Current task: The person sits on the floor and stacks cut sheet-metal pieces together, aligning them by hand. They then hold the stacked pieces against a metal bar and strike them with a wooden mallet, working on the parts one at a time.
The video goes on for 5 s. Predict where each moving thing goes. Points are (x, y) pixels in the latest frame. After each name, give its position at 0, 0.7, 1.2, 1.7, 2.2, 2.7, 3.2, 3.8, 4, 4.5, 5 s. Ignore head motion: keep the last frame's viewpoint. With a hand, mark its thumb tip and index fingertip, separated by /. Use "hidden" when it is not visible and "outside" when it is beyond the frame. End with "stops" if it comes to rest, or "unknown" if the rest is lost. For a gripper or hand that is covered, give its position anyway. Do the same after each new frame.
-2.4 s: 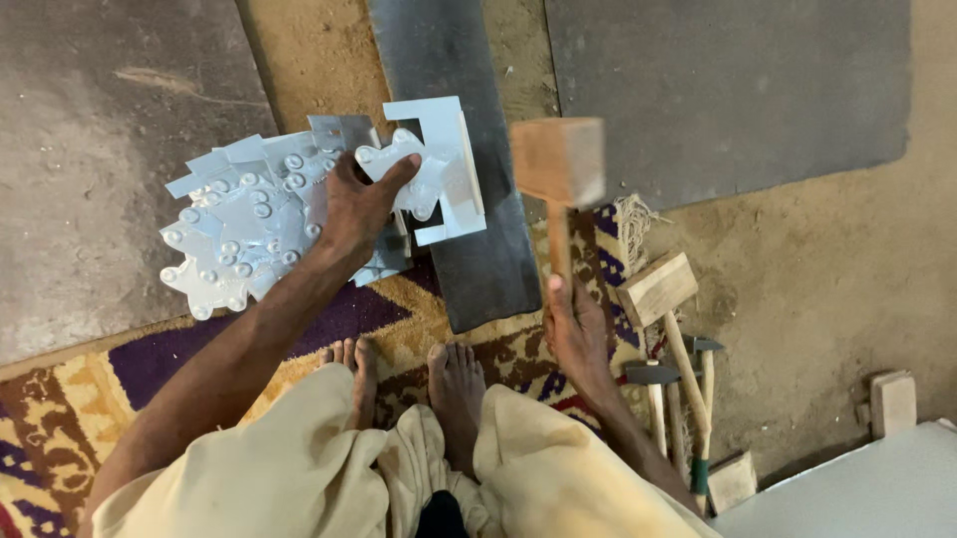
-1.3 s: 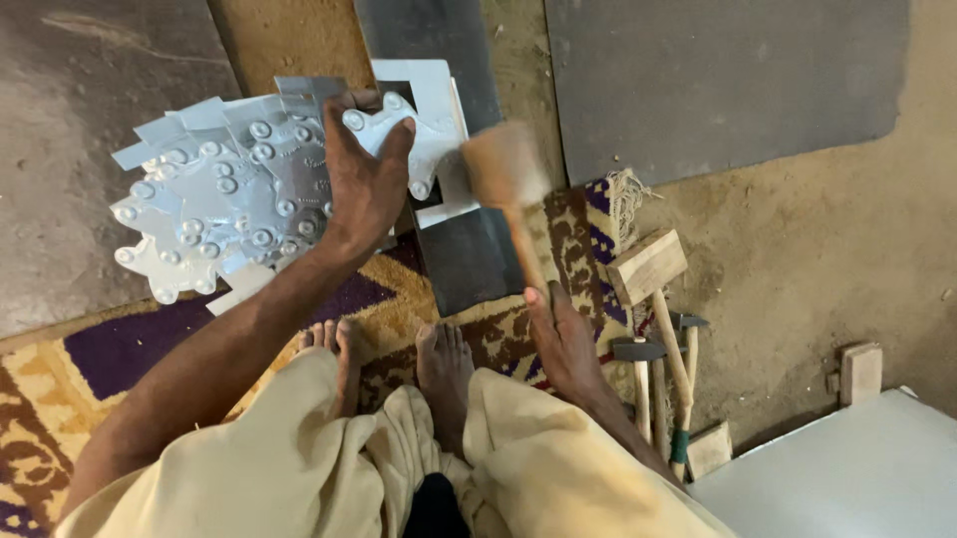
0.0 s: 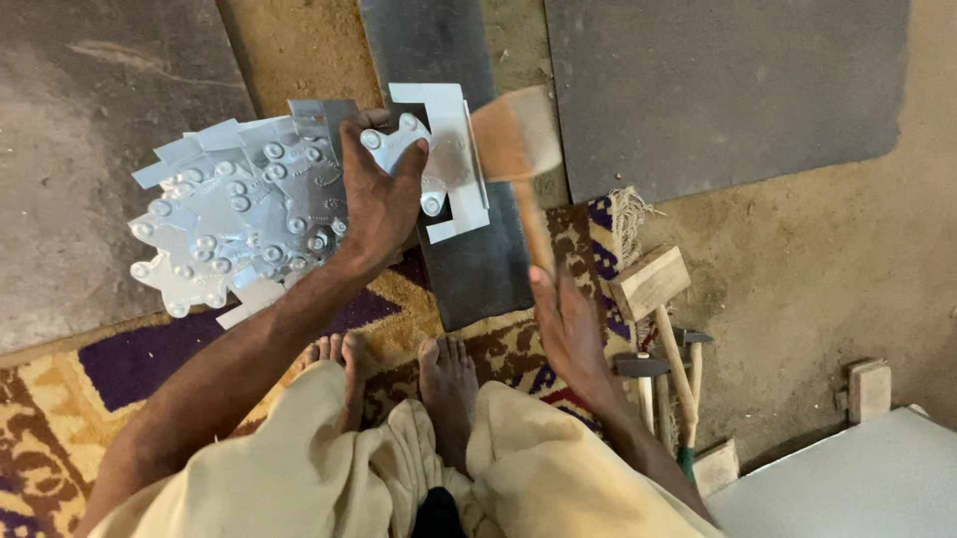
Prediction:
orange-brown wooden mallet: (517, 152) (541, 172) (588, 116) (568, 92) (537, 186) (697, 157) (760, 180) (631, 65) (513, 116) (561, 203) (522, 190)
notched sheet-metal piece with star-shaped tab: (437, 163) (439, 159) (441, 160) (442, 160) (441, 157) (443, 155) (448, 154) (450, 154) (450, 157) (458, 155) (139, 92)
left hand: (415, 144)/(382, 117) (420, 147)/(387, 116) (418, 149)/(390, 122) (418, 144)/(383, 117) (416, 148)/(373, 119) (428, 156)/(387, 135) (433, 150)/(403, 132) (441, 155)/(404, 139) (439, 155)/(406, 138) (441, 158)/(406, 142) (160, 107)/outside
right hand: (552, 281)/(547, 283) (552, 307)/(551, 314) (557, 249)/(549, 260) (554, 250)/(542, 264) (559, 310)/(557, 303) (637, 302)/(598, 318) (599, 281)/(573, 289) (576, 232)/(557, 255) (555, 249)/(543, 256) (559, 313)/(555, 320) (533, 300)/(526, 313)

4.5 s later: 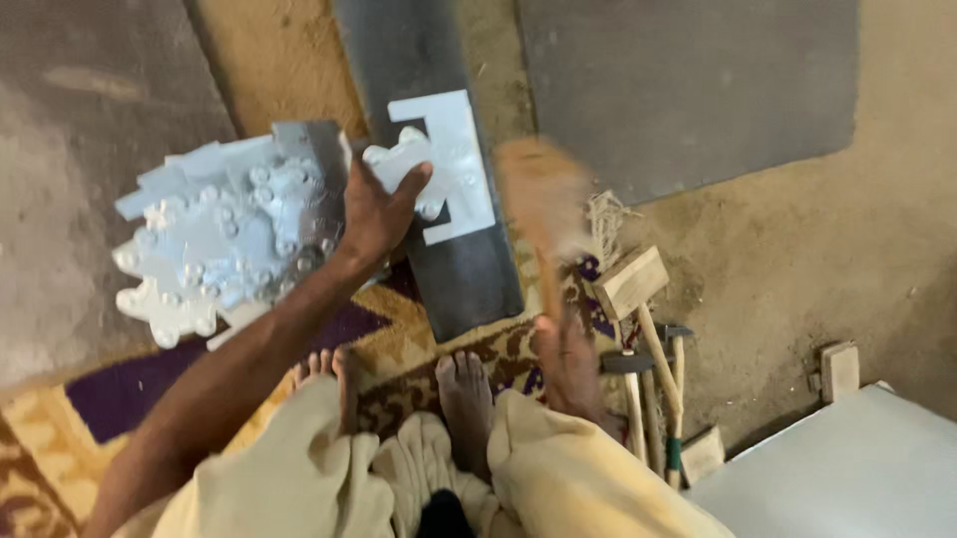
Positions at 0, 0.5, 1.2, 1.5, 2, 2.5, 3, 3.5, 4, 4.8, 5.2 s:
orange-brown wooden mallet: (543, 209) (504, 199) (511, 205) (511, 202) (513, 207) (511, 207) (633, 96) (543, 170) (577, 157) (537, 108) (503, 153)
notched sheet-metal piece with star-shaped tab: (440, 167) (118, 119) (39, 127) stops
notched sheet-metal piece with star-shaped tab: hidden (297, 207) (305, 204) (304, 203) (306, 202) (331, 137) (408, 165) (408, 166) (415, 169) stops
left hand: (424, 171)/(388, 156) (138, 135)/outside (296, 234)/(249, 174) (293, 220)/(238, 174) (303, 227)/(244, 180) (246, 143)/(228, 142) (393, 157)/(370, 148) (394, 154)/(355, 137) (396, 155)/(360, 133) stops
right hand: (547, 317)/(543, 323) (520, 305)/(514, 317) (525, 306)/(523, 329) (524, 305)/(520, 323) (525, 306)/(521, 328) (522, 311)/(519, 333) (575, 281)/(553, 295) (536, 298)/(533, 297) (550, 298)/(541, 300) (530, 252)/(527, 272) (539, 282)/(535, 297)

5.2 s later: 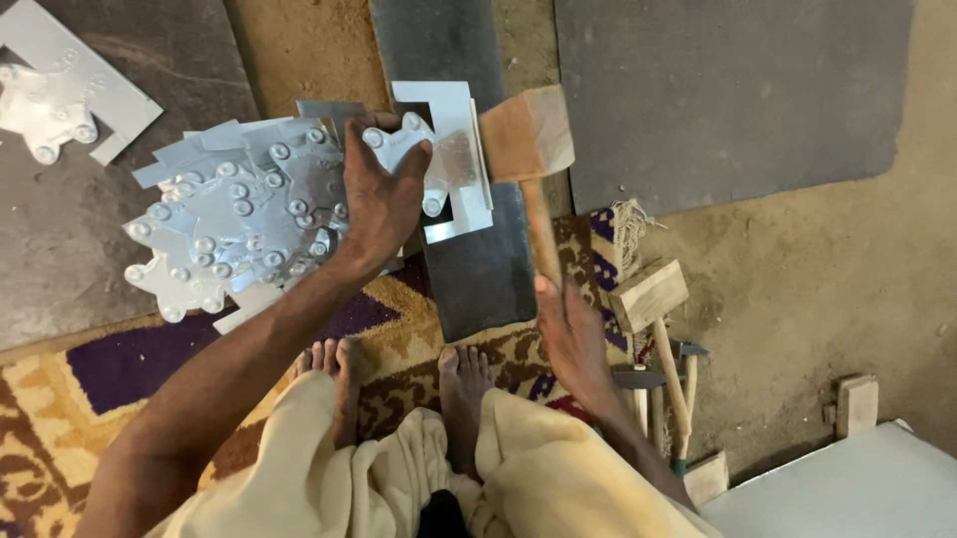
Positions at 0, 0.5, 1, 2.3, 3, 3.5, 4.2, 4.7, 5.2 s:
orange-brown wooden mallet: (528, 151) (674, 212) (553, 134) (623, 206) (513, 120) (737, 150) (546, 176) (681, 67) (642, 107)
left hand: (420, 141)/(386, 118) (420, 149)/(387, 126) (419, 146)/(384, 120) (422, 147)/(386, 122) (422, 147)/(375, 120) (432, 151)/(401, 128) (439, 160)/(400, 132) stops
right hand: (554, 287)/(549, 302) (577, 321)/(568, 331) (555, 287)/(548, 306) (566, 318)/(559, 329) (543, 259)/(533, 272) (656, 302)/(609, 317) (569, 298)/(553, 329) (607, 249)/(579, 267) (588, 253)/(571, 273)

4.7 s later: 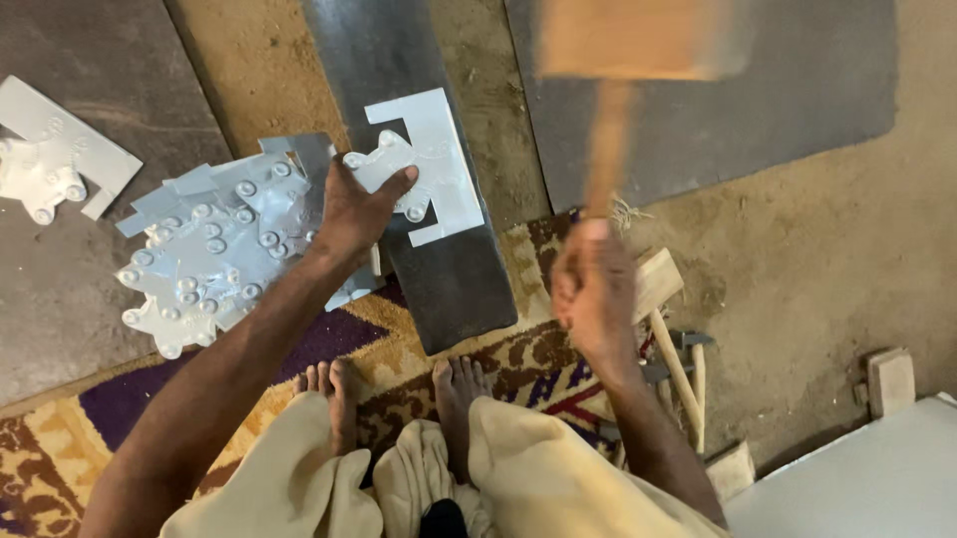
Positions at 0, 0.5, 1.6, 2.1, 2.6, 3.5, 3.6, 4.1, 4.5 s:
orange-brown wooden mallet: (631, 57) (602, 101) (501, 212) (495, 213) (552, 101) (563, 179) (487, 187) (604, 122) (573, 96)
notched sheet-metal piece with star-shaped tab: (422, 167) (424, 167) (73, 135) stops
notched sheet-metal piece with star-shaped tab: hidden hidden (298, 221) (277, 121) (398, 167) (398, 172) (399, 172) (405, 187) (406, 188)
left hand: (409, 171)/(377, 155) (412, 173)/(375, 158) (299, 223)/(237, 153) (240, 151)/(228, 144) (385, 160)/(363, 155) (385, 158)/(357, 137) (388, 159)/(357, 139) (392, 176)/(366, 156) (393, 179)/(366, 157)
right hand: (582, 247)/(559, 267) (564, 252)/(556, 274) (520, 315)/(518, 322) (516, 317)/(509, 330) (560, 287)/(545, 309) (529, 303)/(538, 287) (528, 304)/(535, 288) (538, 279)/(534, 279) (518, 261)/(517, 260)

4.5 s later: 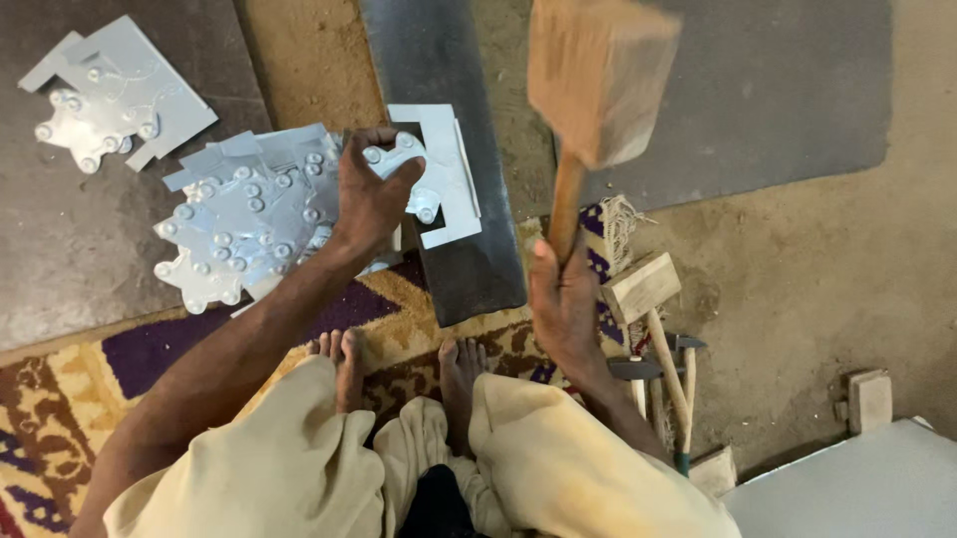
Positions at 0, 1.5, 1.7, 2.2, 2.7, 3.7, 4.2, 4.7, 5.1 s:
orange-brown wooden mallet: (595, 99) (517, 185) (600, 164) (524, 114) (520, 203) (670, 145) (708, 108) (512, 165) (540, 207)
right hand: (532, 246)/(529, 249) (541, 300)/(548, 289) (547, 286)/(550, 281) (534, 250)/(533, 262) (539, 314)/(544, 314) (596, 292)/(572, 314) (576, 252)/(561, 266) (538, 285)/(545, 281) (542, 313)/(541, 321)

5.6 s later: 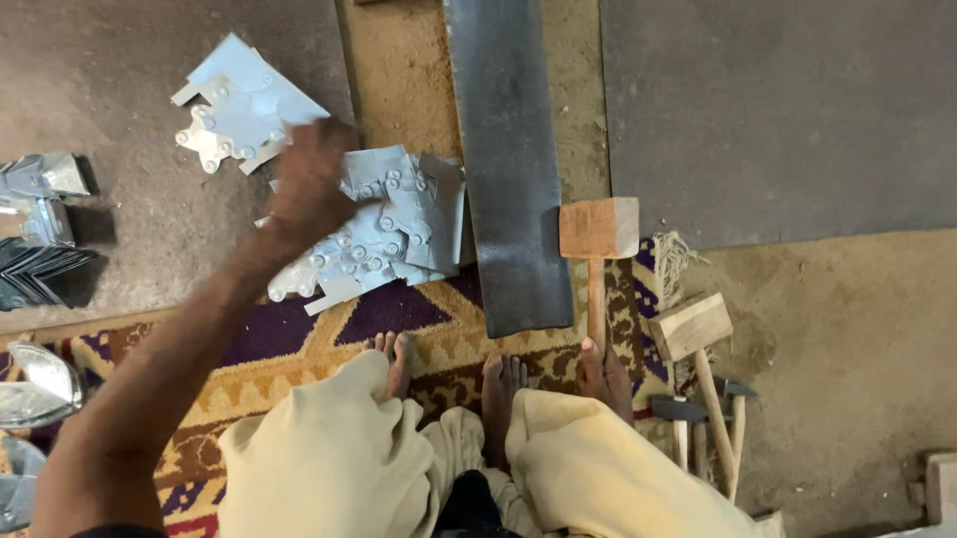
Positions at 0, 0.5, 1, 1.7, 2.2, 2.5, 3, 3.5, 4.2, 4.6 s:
orange-brown wooden mallet: (598, 239) (595, 243) (588, 230) (609, 144) (645, 238) (672, 235) (581, 154) (663, 156) (707, 245) (567, 223)
notched sheet-metal piece with star-shaped tab: (368, 212) (399, 211) (493, 192) (493, 195) stops
left hand: (379, 203)/(348, 127) (394, 239)/(371, 182) (464, 181)/(447, 168) (486, 176)/(457, 155) (485, 182)/(460, 167) stops
right hand: (586, 342)/(580, 365) (586, 345)/(578, 354) (577, 336)/(573, 353) (595, 292)/(583, 309) (596, 347)/(597, 345) (602, 330)/(597, 333) (582, 283)/(578, 302) (602, 285)/(594, 287) (627, 342)/(618, 352) (584, 338)/(587, 348)

